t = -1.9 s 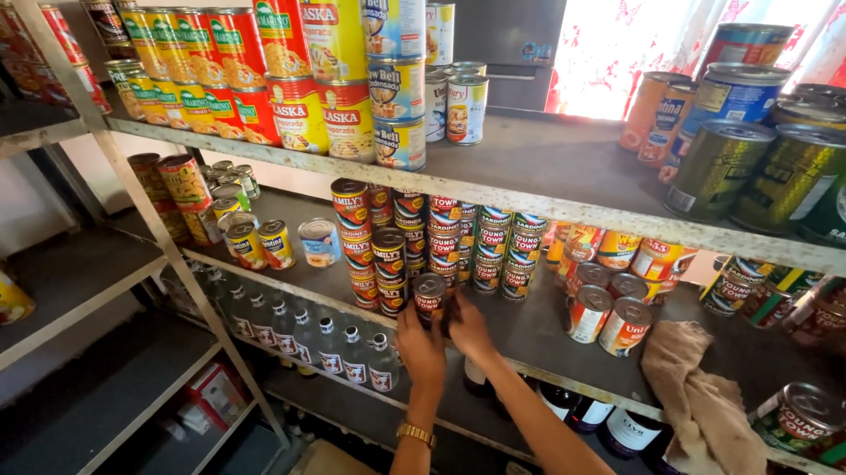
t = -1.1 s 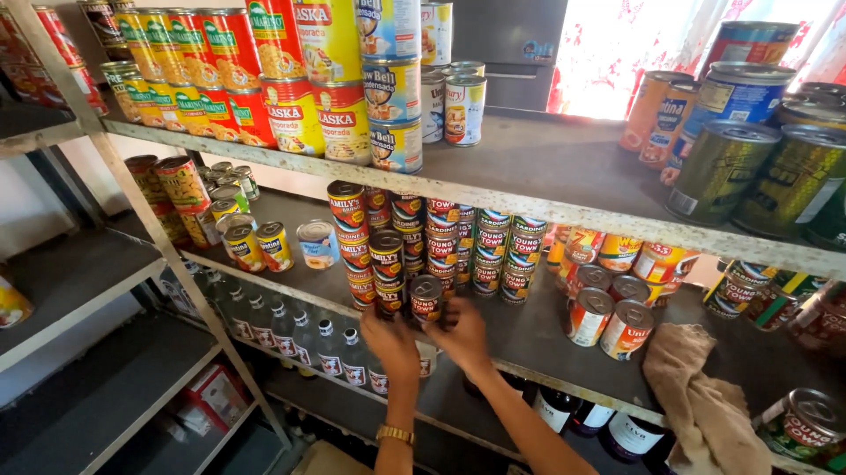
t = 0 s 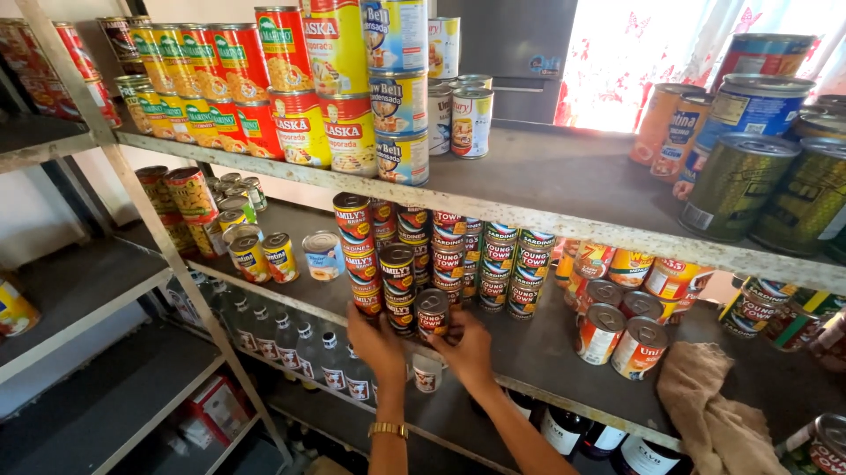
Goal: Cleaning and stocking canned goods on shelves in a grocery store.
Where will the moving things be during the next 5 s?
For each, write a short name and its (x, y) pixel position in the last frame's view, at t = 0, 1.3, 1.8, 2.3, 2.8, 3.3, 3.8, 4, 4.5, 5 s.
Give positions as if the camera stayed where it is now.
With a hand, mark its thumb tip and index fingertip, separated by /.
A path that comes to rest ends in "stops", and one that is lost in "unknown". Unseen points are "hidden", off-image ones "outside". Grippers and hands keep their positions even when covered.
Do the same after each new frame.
red Young's Town sardine can: outside outside outside outside (685, 462) outside outside outside outside outside
beige cleaning cloth: (714, 412) (714, 412) (714, 412) (714, 412) (714, 412) outside outside outside outside outside
left hand: (380, 315)/(352, 303) (455, 343)/(438, 339) outside outside outside/(719, 452) outside outside outside outside outside
right hand: (428, 335)/(446, 320) (461, 340)/(472, 320) outside outside (785, 474)/(774, 437) outside outside outside outside outside

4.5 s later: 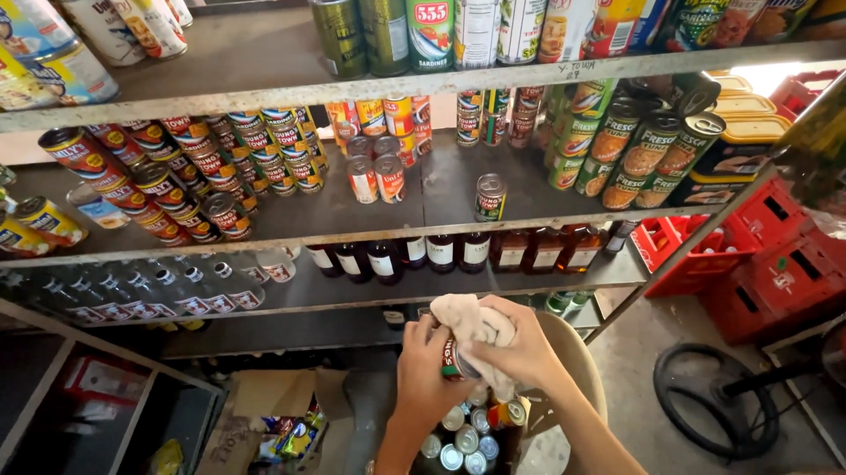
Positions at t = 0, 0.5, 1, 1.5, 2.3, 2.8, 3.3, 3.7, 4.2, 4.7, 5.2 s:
red Young's Town sardine can: (456, 358) (460, 360) (455, 366) (455, 376) (470, 375) (474, 356) (445, 335) (434, 339) stops
beige cleaning cloth: (476, 332) (480, 335) (474, 344) (474, 351) (496, 348) (526, 326) (489, 340) (481, 343) (479, 342) (477, 342) (482, 337)
left hand: (481, 381)/(460, 327) (483, 387)/(460, 334) (487, 387)/(462, 335) (485, 397)/(459, 337) (496, 392)/(472, 349) (501, 358)/(477, 335) (424, 319)/(461, 318) (413, 325)/(453, 321) (416, 324)/(447, 320) (417, 328)/(450, 323) (411, 331)/(435, 323)
right hand: (467, 354)/(472, 318) (471, 359)/(471, 325) (467, 372)/(472, 327) (469, 373)/(464, 334) (485, 362)/(484, 332) (528, 330)/(534, 306) (494, 385)/(483, 366) (499, 391)/(470, 370) (501, 392)/(472, 371) (496, 396)/(469, 375) (488, 389)/(469, 367)

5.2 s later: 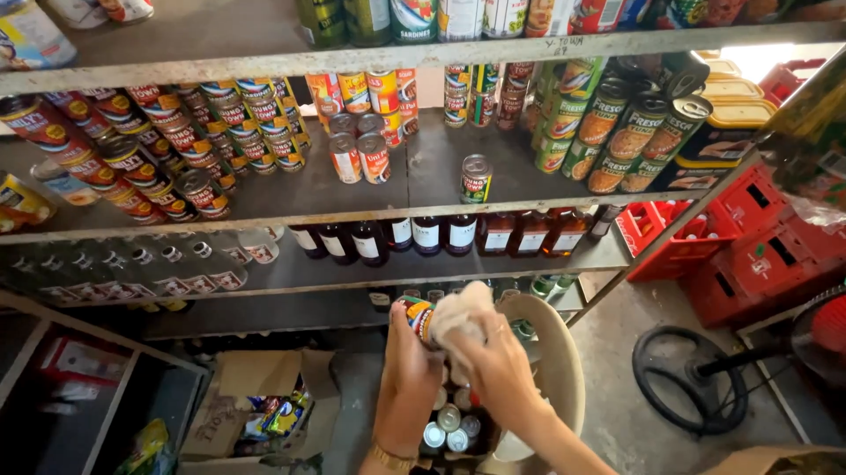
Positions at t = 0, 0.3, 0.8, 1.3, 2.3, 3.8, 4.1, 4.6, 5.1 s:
red Young's Town sardine can: (420, 321) (402, 314) (397, 319) (391, 323) (324, 337) (337, 367) (332, 364) (425, 331) (431, 324)
beige cleaning cloth: (463, 314) (453, 344) (418, 293) (412, 297) (322, 291) (321, 301) (331, 334) (463, 284) (458, 295)
left hand: (393, 308)/(417, 300) (377, 302)/(383, 291) (420, 315)/(408, 297) (361, 306)/(396, 301) (285, 328)/(315, 316) (291, 356)/(327, 341) (298, 354)/(340, 321) (414, 316)/(408, 319) (407, 313)/(430, 309)
right hand: (466, 364)/(448, 342) (470, 366)/(453, 335) (406, 328)/(411, 289) (414, 298)/(406, 276) (319, 289)/(314, 283) (318, 314)/(316, 298) (338, 361)/(323, 306) (474, 277)/(473, 267) (449, 311)/(450, 292)

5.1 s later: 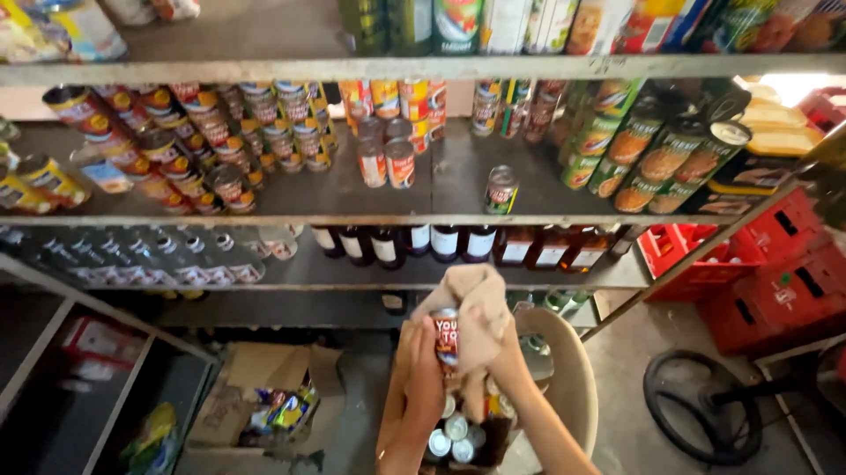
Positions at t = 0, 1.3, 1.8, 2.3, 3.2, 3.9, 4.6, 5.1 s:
red Young's Town sardine can: (447, 339) (441, 342) (436, 338) (455, 350) (450, 353) (452, 360) (394, 338) (400, 344)
beige cleaning cloth: (476, 311) (478, 324) (473, 317) (493, 308) (480, 314) (472, 298) (430, 334) (431, 337)
left hand: (423, 326)/(446, 323) (454, 354)/(428, 315) (445, 349)/(423, 311) (426, 323)/(458, 327) (422, 321)/(449, 314) (430, 331)/(434, 321) (374, 320)/(410, 307) (379, 327)/(417, 311)
right hand: (466, 327)/(467, 307) (462, 356)/(477, 312) (467, 341)/(470, 313) (485, 331)/(488, 308) (459, 328)/(465, 307) (469, 308)/(461, 297) (423, 350)/(425, 323) (416, 345)/(423, 317)

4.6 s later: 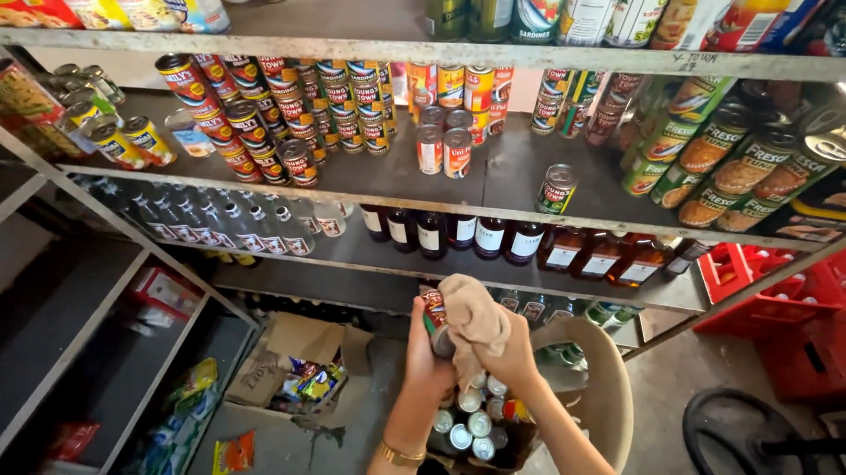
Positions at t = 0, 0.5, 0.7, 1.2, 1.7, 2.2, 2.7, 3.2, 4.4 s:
red Young's Town sardine can: (436, 321) (441, 327) (438, 326) (437, 320) (436, 316) (444, 325) (455, 347) (458, 358) (434, 332)
beige cleaning cloth: (473, 321) (474, 324) (472, 325) (472, 327) (482, 322) (460, 314) (480, 324) (480, 333) (494, 316)
left hand: (420, 300)/(456, 293) (423, 308)/(462, 298) (420, 310)/(455, 301) (414, 309)/(448, 298) (410, 300)/(443, 290) (439, 323)/(442, 301) (490, 362)/(469, 317) (487, 385)/(475, 331) (417, 313)/(434, 306)
right hand: (465, 335)/(470, 310) (459, 329)/(469, 303) (460, 344)/(470, 301) (463, 359)/(467, 307) (483, 339)/(486, 319) (451, 334)/(453, 308) (510, 315)/(494, 285) (486, 360)/(467, 308) (495, 318)/(494, 292)

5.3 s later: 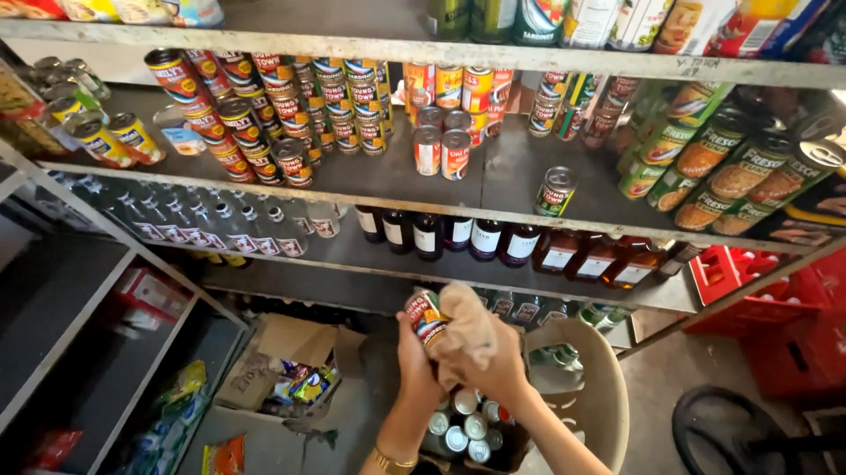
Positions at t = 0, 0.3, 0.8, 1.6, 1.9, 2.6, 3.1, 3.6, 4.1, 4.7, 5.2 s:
red Young's Town sardine can: (426, 319) (434, 314) (438, 318) (444, 303) (462, 323) (468, 302) (468, 301) (474, 343) (461, 305) (459, 281) (454, 243)
beige cleaning cloth: (464, 330) (468, 318) (503, 307) (479, 319) (498, 312) (497, 309) (517, 293) (497, 297) (492, 299) (492, 286) (514, 204)
left hand: (402, 307)/(441, 299) (412, 307)/(448, 295) (407, 293)/(434, 291) (416, 287)/(440, 287) (438, 295)/(462, 293) (445, 288)/(468, 293) (443, 285)/(470, 282) (457, 295)/(471, 272) (443, 287)/(465, 276) (456, 274)/(464, 261) (448, 235)/(448, 222)
right hand: (444, 345)/(459, 307) (452, 344)/(462, 304) (494, 323)/(491, 311) (466, 333)/(466, 303) (476, 302)/(487, 269) (468, 327)/(492, 269) (513, 278)/(508, 270) (475, 296)/(485, 284) (479, 314)/(484, 259) (503, 286)/(507, 256) (507, 215)/(533, 201)

